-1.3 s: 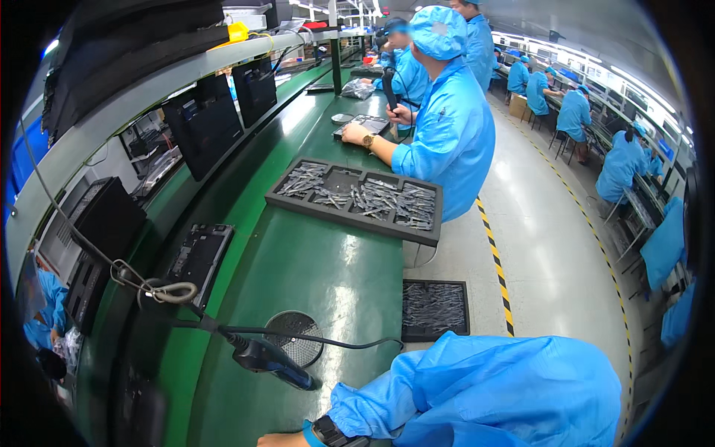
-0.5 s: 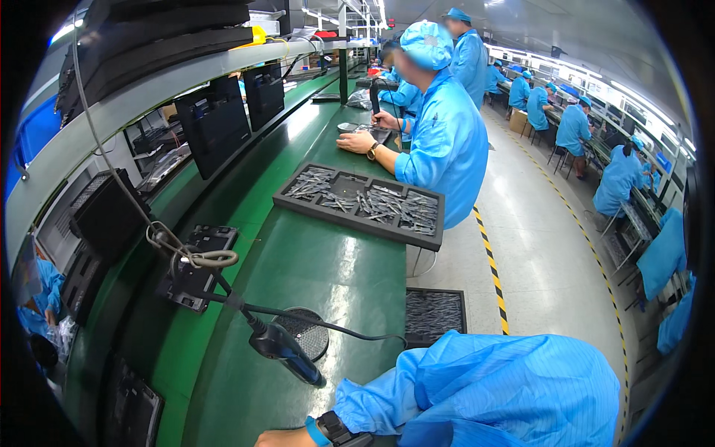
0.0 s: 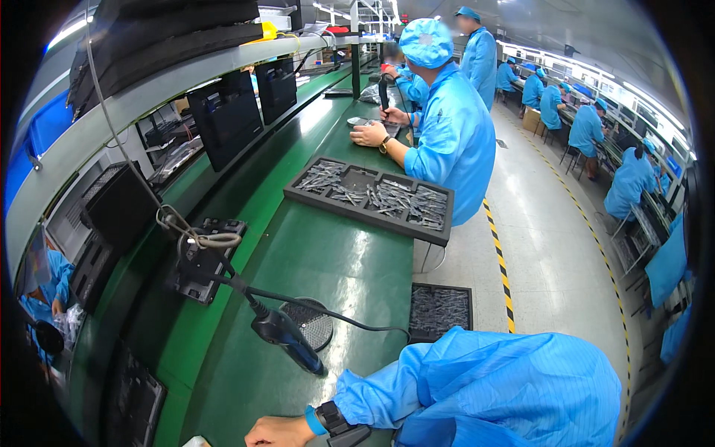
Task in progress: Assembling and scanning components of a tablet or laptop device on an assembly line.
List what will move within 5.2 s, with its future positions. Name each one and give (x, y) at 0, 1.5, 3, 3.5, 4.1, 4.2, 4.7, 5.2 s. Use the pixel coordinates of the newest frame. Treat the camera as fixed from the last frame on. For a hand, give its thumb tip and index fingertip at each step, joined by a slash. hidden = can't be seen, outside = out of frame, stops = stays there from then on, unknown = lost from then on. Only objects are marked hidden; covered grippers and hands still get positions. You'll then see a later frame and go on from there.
open gray tablet chassis: (208, 259) (208, 259) (203, 274) (199, 275) (165, 307) (149, 319) outside outside
left hand: outside outside (185, 305)/(190, 324) (186, 303)/(189, 317) (155, 326)/(156, 327) (139, 345)/(140, 345) outside outside
right hand: outside (249, 418)/(248, 423) (267, 435)/(267, 429) (270, 438)/(268, 430) (253, 427)/(249, 428) (250, 427)/(246, 430) outside (350, 440)/(347, 441)

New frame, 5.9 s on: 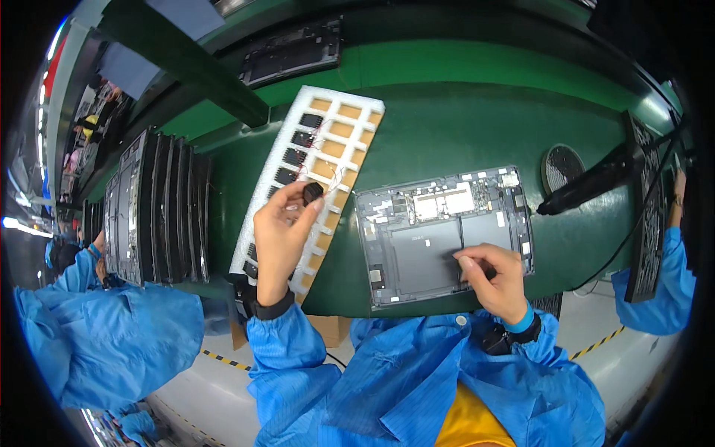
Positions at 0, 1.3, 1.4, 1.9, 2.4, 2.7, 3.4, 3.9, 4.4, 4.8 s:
small black speaker module: (488, 272) (432, 224) (436, 224) (419, 234) (406, 258) (388, 258) (373, 230) stops
small black speaker module with loose wires: (313, 193) (333, 208) (311, 205) stops
left hand: (317, 206)/(309, 188) (347, 223)/(336, 203) (319, 211)/(307, 197) (382, 234)/(382, 225) (398, 261)/(398, 260) (384, 258)/(387, 261) (352, 231)/(350, 219) (353, 229)/(349, 213) (364, 224)/(347, 200) (361, 230)/(342, 200)
right hand: (462, 262)/(458, 259) (436, 239)/(432, 222) (443, 238)/(438, 222) (427, 249)/(424, 225) (418, 252)/(414, 231) (409, 257)/(406, 237) (387, 234)/(396, 239) (378, 233)/(388, 236) (400, 254)/(411, 253) (511, 243)/(512, 244)

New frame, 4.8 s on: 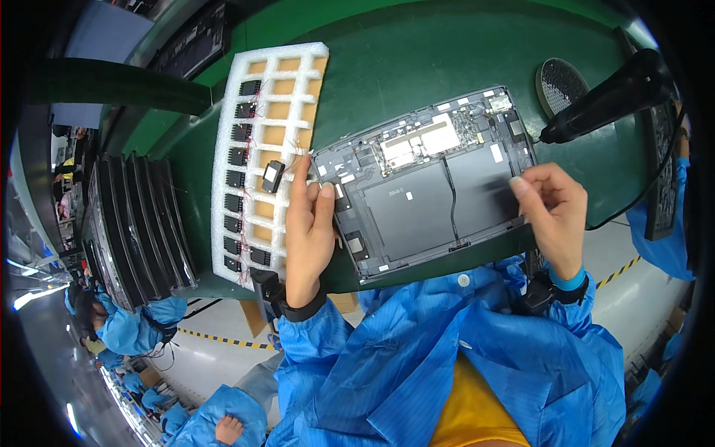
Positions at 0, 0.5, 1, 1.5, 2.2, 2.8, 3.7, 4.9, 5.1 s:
left hand: (333, 192)/(307, 162) (337, 192)/(305, 150) (324, 199)/(302, 162) (324, 200)/(302, 163) (326, 204)/(307, 169) (329, 205)/(309, 169) (348, 209)/(311, 169) (339, 192)/(321, 165) (340, 188)/(324, 165)
right hand: (516, 183)/(518, 184) (531, 173)/(531, 176) (526, 174)/(526, 173) (360, 237)/(352, 202) (343, 205)/(335, 178) (344, 188)/(341, 175) (347, 190)/(343, 175) (482, 177)/(473, 159) (488, 173)/(481, 157)

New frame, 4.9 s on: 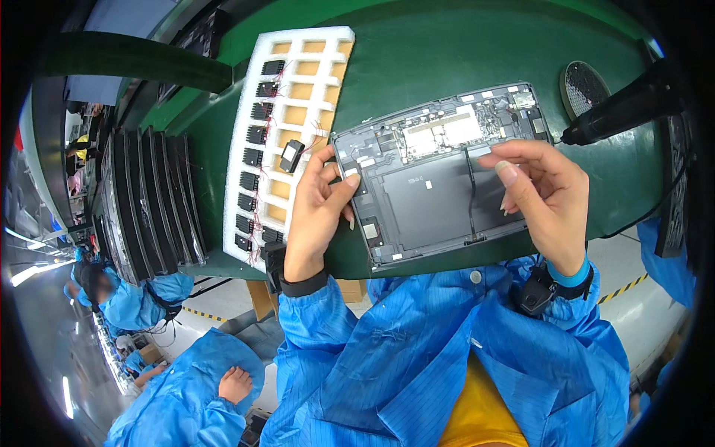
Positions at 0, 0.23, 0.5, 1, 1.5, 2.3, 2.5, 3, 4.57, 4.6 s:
open gray tablet chassis: (445, 177) (443, 173) (446, 175) (458, 171) (453, 180) (458, 183) (460, 181) (460, 185) (443, 187) (443, 187)
black electric screwdriver: (623, 106) (623, 106) (623, 106) (640, 104) hidden (649, 90) (649, 89) (656, 97) (379, 118) (378, 119)
small black speaker module: (357, 187) (359, 184) hidden hidden hidden hidden hidden hidden (375, 176) (375, 176)
left hand: (357, 176)/(340, 148) (358, 172)/(344, 148) (359, 172)/(343, 147) (360, 176)/(336, 147) (360, 180)/(340, 149) (367, 181)/(346, 148) stops
right hand: (503, 169)/(494, 150) (509, 166)/(502, 149) (566, 153)/(559, 137) (625, 89)/(631, 64) (650, 75)/(646, 67) (611, 59)/(609, 53) (609, 59)/(607, 56) (629, 61)/(628, 55) (354, 97)/(347, 75) (354, 97)/(348, 76)

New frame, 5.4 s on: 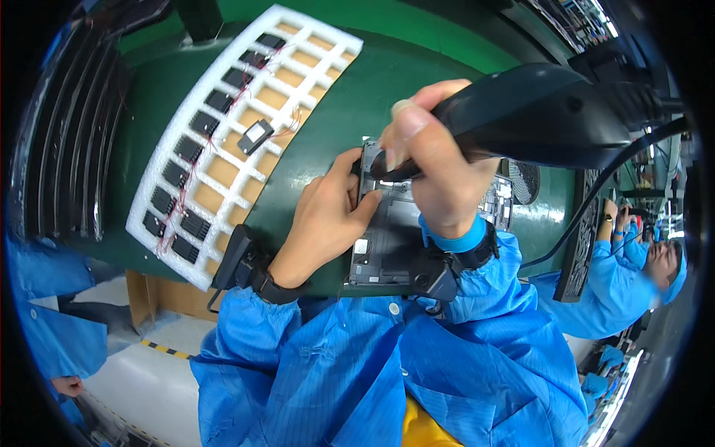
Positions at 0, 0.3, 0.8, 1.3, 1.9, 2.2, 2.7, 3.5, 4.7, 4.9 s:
open gray tablet chassis: (425, 218) (423, 225) (419, 218) (402, 222) (403, 224) (407, 222) (415, 223) stops
black electric screwdriver: (497, 121) (605, 174) (603, 195) (596, 189) (594, 188) (592, 186) (606, 203) (493, 193) (497, 201) (488, 185)
left hand: (375, 197)/(361, 160) (367, 196)/(355, 155) (348, 191)/(338, 137) (331, 210)/(318, 145) (332, 213)/(312, 150) (335, 214)/(315, 150) (342, 219)/(330, 155) (375, 228)/(367, 154) (382, 220)/(373, 151) (384, 220)/(373, 153)
right hand: (406, 111)/(409, 96) (615, 151)/(594, 92) (596, 170)/(594, 162) (578, 163)/(579, 157) (578, 159)/(578, 158) (577, 160)/(576, 156) (608, 187)/(605, 175) (487, 180)/(483, 141) (436, 178)/(433, 126) (507, 218)/(445, 92)

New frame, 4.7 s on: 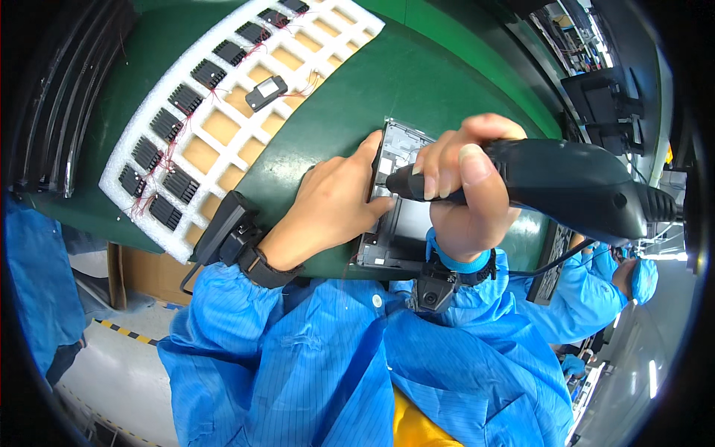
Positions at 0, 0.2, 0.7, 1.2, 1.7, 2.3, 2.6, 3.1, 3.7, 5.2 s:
black electric screwdriver: (525, 182) (522, 165) (520, 161) (551, 200) (541, 155) (522, 156) (522, 155) (517, 152) (508, 115) (509, 180)
left hand: (382, 201)/(381, 130) (383, 201)/(380, 131) (382, 198)/(375, 131) (381, 202)/(371, 136) (376, 184)/(368, 135) (374, 202)/(368, 145) (373, 200)/(374, 136) (375, 200)/(372, 139) (374, 196)/(381, 135) (375, 196)/(375, 135)
right hand: (475, 152)/(468, 106) (548, 192)/(483, 78) (581, 216)/(477, 95) (605, 252)/(571, 142) (619, 199)/(540, 81) (605, 216)/(520, 81) (603, 226)/(526, 99) (605, 217)/(521, 106) (614, 177)/(470, 46) (604, 252)/(504, 104)

